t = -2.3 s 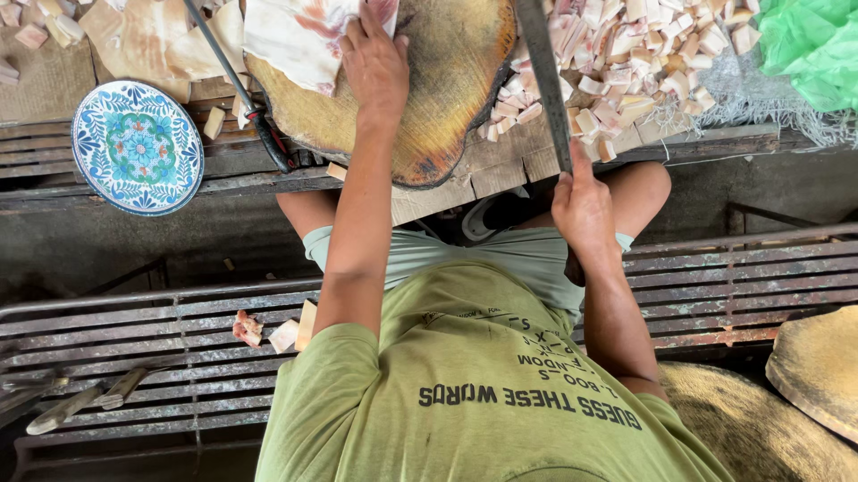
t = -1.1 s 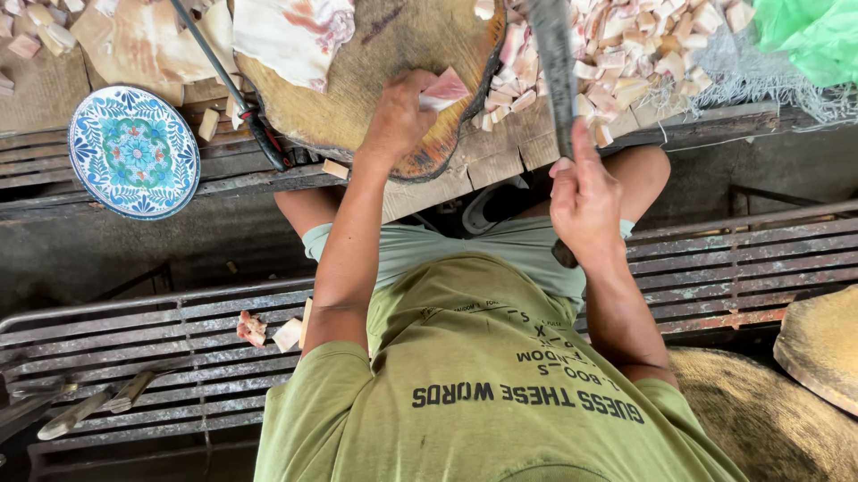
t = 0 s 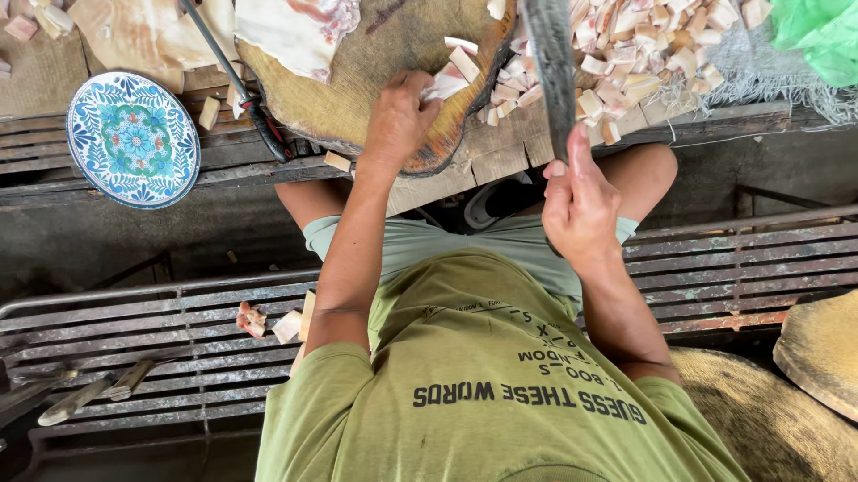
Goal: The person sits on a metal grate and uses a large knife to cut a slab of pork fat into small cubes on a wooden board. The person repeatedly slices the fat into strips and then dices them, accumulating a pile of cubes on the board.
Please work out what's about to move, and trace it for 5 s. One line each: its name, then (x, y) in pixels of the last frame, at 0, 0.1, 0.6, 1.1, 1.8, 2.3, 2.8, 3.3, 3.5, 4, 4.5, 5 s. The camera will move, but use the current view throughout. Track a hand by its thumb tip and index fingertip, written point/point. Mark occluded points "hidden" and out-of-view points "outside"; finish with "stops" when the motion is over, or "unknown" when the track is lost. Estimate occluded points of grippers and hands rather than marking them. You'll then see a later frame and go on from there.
large knife: (556, 87) (531, 83) (565, 94) (467, 97) (537, 100) (588, 89) (519, 90) (565, 83) (550, 82) (477, 72) (698, 79) (478, 91)
slab of pork fat: (295, 29) (295, 29) (295, 29) (295, 29) (314, 17) outside (383, 34) (390, 16) (393, 9) (391, 34) (408, 37) (395, 60)
short pink pork strip: (448, 79) (449, 79) (438, 90) (433, 89) hidden hidden hidden hidden hidden hidden hidden hidden
left hand: (437, 103)/(428, 86) (438, 101)/(427, 85) (437, 111)/(416, 88) (341, 73)/(310, 60) (316, 18)/(300, 18) outside (340, 47)/(377, 56) outside (392, 36)/(385, 34) (418, 74)/(416, 76) (433, 73)/(432, 75) (418, 105)/(422, 103)
right hand: (558, 170)/(572, 132) (537, 175)/(544, 137) (553, 183)/(579, 141) (524, 203)/(527, 159) (549, 173)/(565, 135) (579, 161)/(603, 118) (540, 173)/(545, 130) (567, 158)/(583, 111) (557, 162)/(569, 116) (522, 179)/(521, 136) (592, 165)/(652, 133) (526, 192)/(525, 150)

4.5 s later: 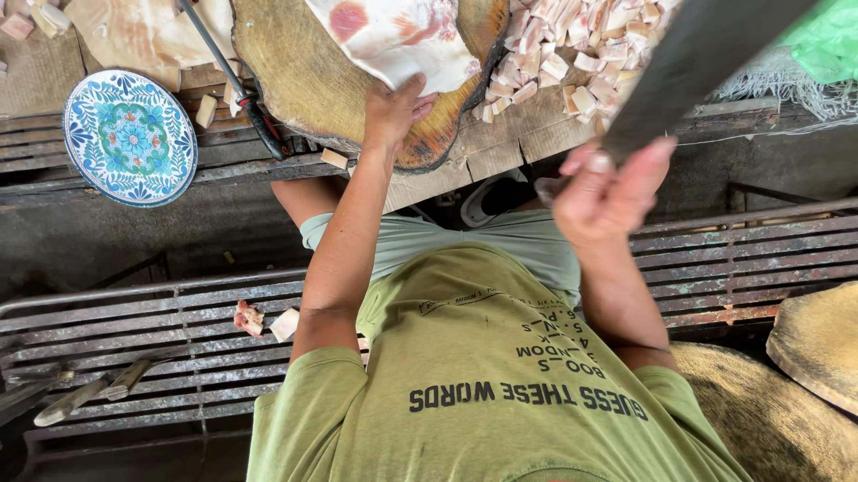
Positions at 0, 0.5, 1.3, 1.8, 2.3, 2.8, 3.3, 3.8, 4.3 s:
large knife: (677, 74) (466, 92) (461, 80) (446, 62) (523, 69) (451, 79) (450, 88) (511, 99) (528, 95)
slab of pork fat: (395, 40) (383, 62) (395, 80) (386, 81) (388, 80) (373, 83) (383, 87) (330, 63) (317, 61)
left hand: (421, 75)/(421, 77) (407, 107)/(412, 105) (426, 121)/(427, 115) (410, 127)/(413, 124) (409, 128)/(412, 125) (360, 121)/(364, 119) (377, 132)/(383, 132) (312, 96)/(303, 75) (454, 61)/(412, 11)
right hand: (578, 161)/(635, 128) (516, 190)/(514, 149) (504, 176)/(499, 127) (481, 141)/(477, 85) (525, 143)/(546, 102) (491, 170)/(490, 119) (497, 190)/(495, 138) (523, 173)/(535, 126) (531, 166)/(530, 144)

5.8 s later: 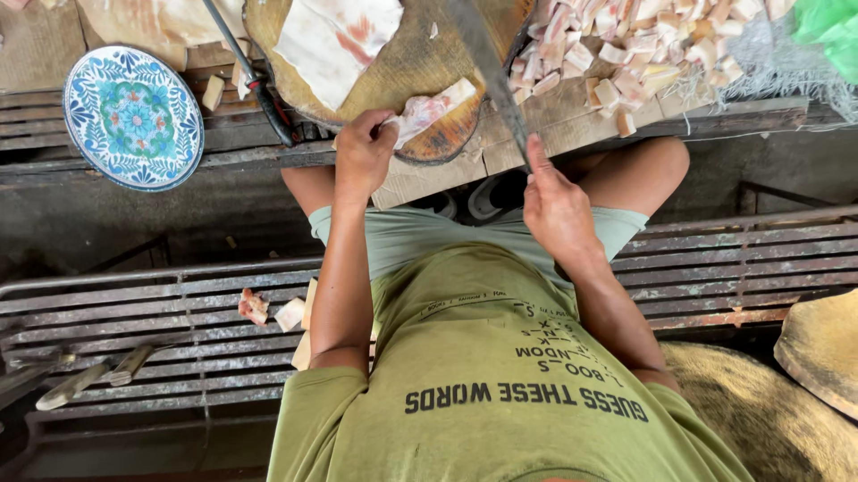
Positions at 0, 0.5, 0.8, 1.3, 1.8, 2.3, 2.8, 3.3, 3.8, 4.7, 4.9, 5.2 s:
large knife: (496, 83) (491, 80) (466, 86) (568, 89) (568, 89) (540, 79) (525, 81) (474, 90) (513, 75) (550, 83) (507, 77) (464, 59)
slab of pork fat: (337, 40) (337, 40) (337, 40) (337, 40) (337, 40) (337, 40) (337, 40) (337, 40) (337, 32) (425, 58) (411, 81) (406, 91)
ragged pork fat strip: (429, 110) (421, 107) (429, 107) (437, 97) (452, 90) (451, 91) (456, 91) (450, 102) hidden hidden hidden hidden
left hand: (394, 129)/(391, 119) (393, 121)/(392, 110) (401, 121)/(397, 109) (419, 102)/(418, 94) (431, 92)/(429, 81) (437, 94)/(427, 89) (438, 92)/(430, 88) (444, 103)/(436, 94) (327, 65)/(272, 64) (389, 80)/(367, 52) (383, 114)/(369, 101) (383, 121)/(367, 104)
right hand: (533, 183)/(536, 134) (532, 185)/(531, 135) (514, 204)/(515, 154) (564, 188)/(587, 155) (565, 183)/(588, 147) (555, 183)/(570, 139) (551, 186)/(562, 143) (522, 195)/(524, 151) (560, 169)/(568, 128) (558, 170)/(581, 120) (537, 174)/(542, 126) (516, 163)/(509, 115)

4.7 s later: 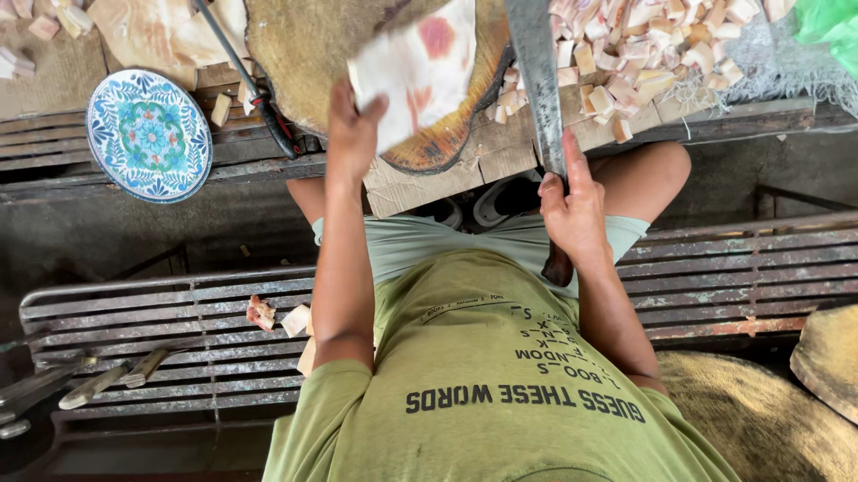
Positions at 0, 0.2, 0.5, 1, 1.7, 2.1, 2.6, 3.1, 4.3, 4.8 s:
large knife: (542, 94) (498, 89) (457, 72) (608, 73) (431, 80) (679, 104) (447, 85) (475, 94) (431, 85) (444, 94)
slab of pork fat: (416, 74) (405, 95) (400, 104) (400, 100) (392, 107) (397, 101) (391, 113) (384, 91) (396, 111) (405, 116)
left hand: (383, 95)/(362, 69) (380, 127)/(366, 114) (380, 134)/(365, 118) (379, 135)/(364, 116) (380, 132)/(366, 116) (383, 130)/(370, 116) (374, 129)/(362, 107) (373, 105)/(363, 83) (397, 131)/(385, 104) (404, 147)/(392, 134)
right hand: (553, 179)/(573, 129) (531, 182)/(534, 136) (511, 173)/(502, 126) (558, 151)/(600, 130) (492, 176)/(480, 130) (546, 159)/(576, 132) (501, 170)/(490, 123) (509, 167)/(503, 119) (499, 182)/(487, 136) (507, 181)/(496, 139)

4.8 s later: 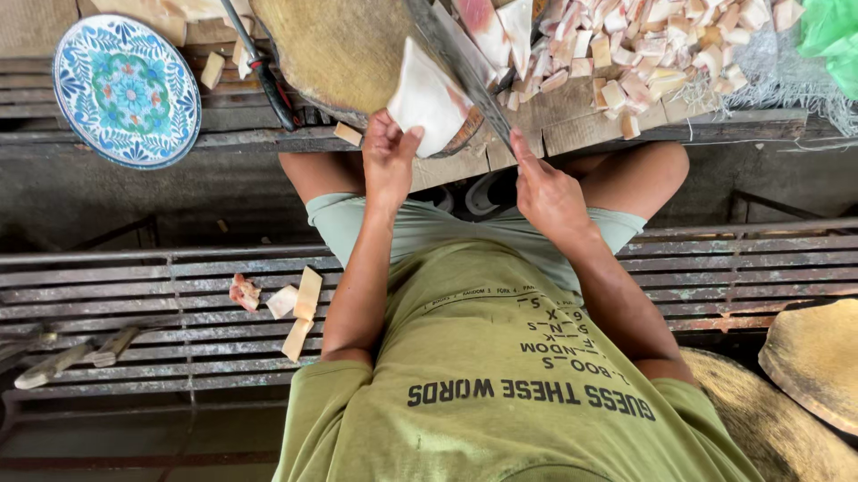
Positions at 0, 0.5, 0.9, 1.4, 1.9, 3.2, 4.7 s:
large knife: (466, 78) (472, 89) (495, 76) (444, 76) (440, 80) (595, 71) (597, 71)
slab of pork fat: (426, 96) (416, 103) (429, 62) (423, 73) (414, 90) hidden hidden
white pork fat strip: hidden hidden hidden hidden (446, 60) (456, 84) (364, 33)
left hand: (419, 130)/(407, 115) (408, 119)/(393, 105) (421, 84)/(402, 70) (419, 98)/(396, 85) (418, 96)/(394, 78) (444, 140)/(478, 31) (481, 29)/(477, 15)
right hand: (522, 173)/(516, 128) (534, 195)/(527, 152) (530, 171)/(534, 124) (508, 166)/(494, 115) (504, 174)/(496, 125) (582, 153)/(604, 113) (578, 161)/(607, 116)

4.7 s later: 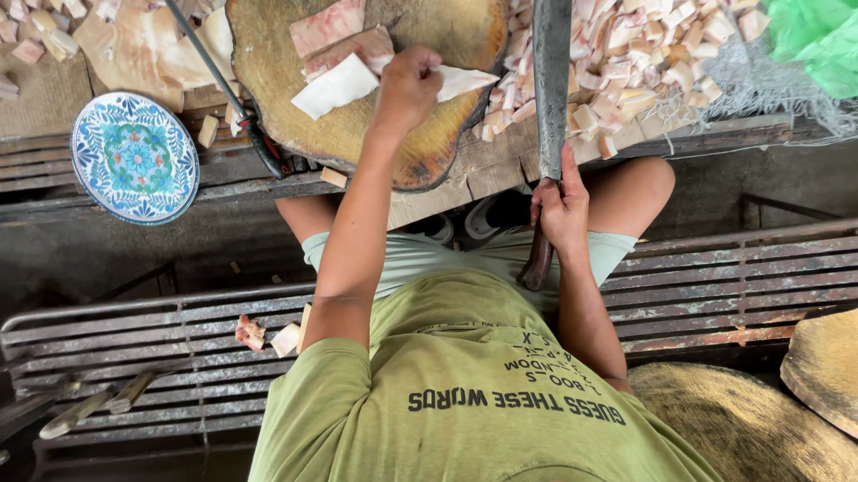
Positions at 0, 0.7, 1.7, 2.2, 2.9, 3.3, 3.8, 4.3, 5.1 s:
large knife: (551, 100) (481, 95) (459, 93) (470, 101) (525, 107) (487, 97) (464, 84) (462, 83) (534, 90)
triangular pork fat piece: (460, 82) (445, 95) (438, 97) hidden hidden hidden hidden hidden hidden
white pork fat strip: (335, 86) (335, 86) (335, 86) (345, 91) (392, 101) (433, 101) (443, 95) stops
left hand: (438, 74)/(434, 62) (425, 89)/(422, 78) (418, 92)/(406, 75) (338, 126)/(309, 90) (388, 106)/(376, 80) (420, 132)/(413, 99) (428, 122)/(426, 94) (434, 123)/(423, 93) (410, 108)/(417, 109)
right hand: (545, 185)/(567, 140) (522, 183)/(522, 131) (511, 189)/(506, 139) (528, 198)/(526, 153) (544, 192)/(553, 149) (527, 190)/(528, 142) (519, 189)/(511, 143) (520, 189)/(520, 139) (545, 178)/(558, 134)

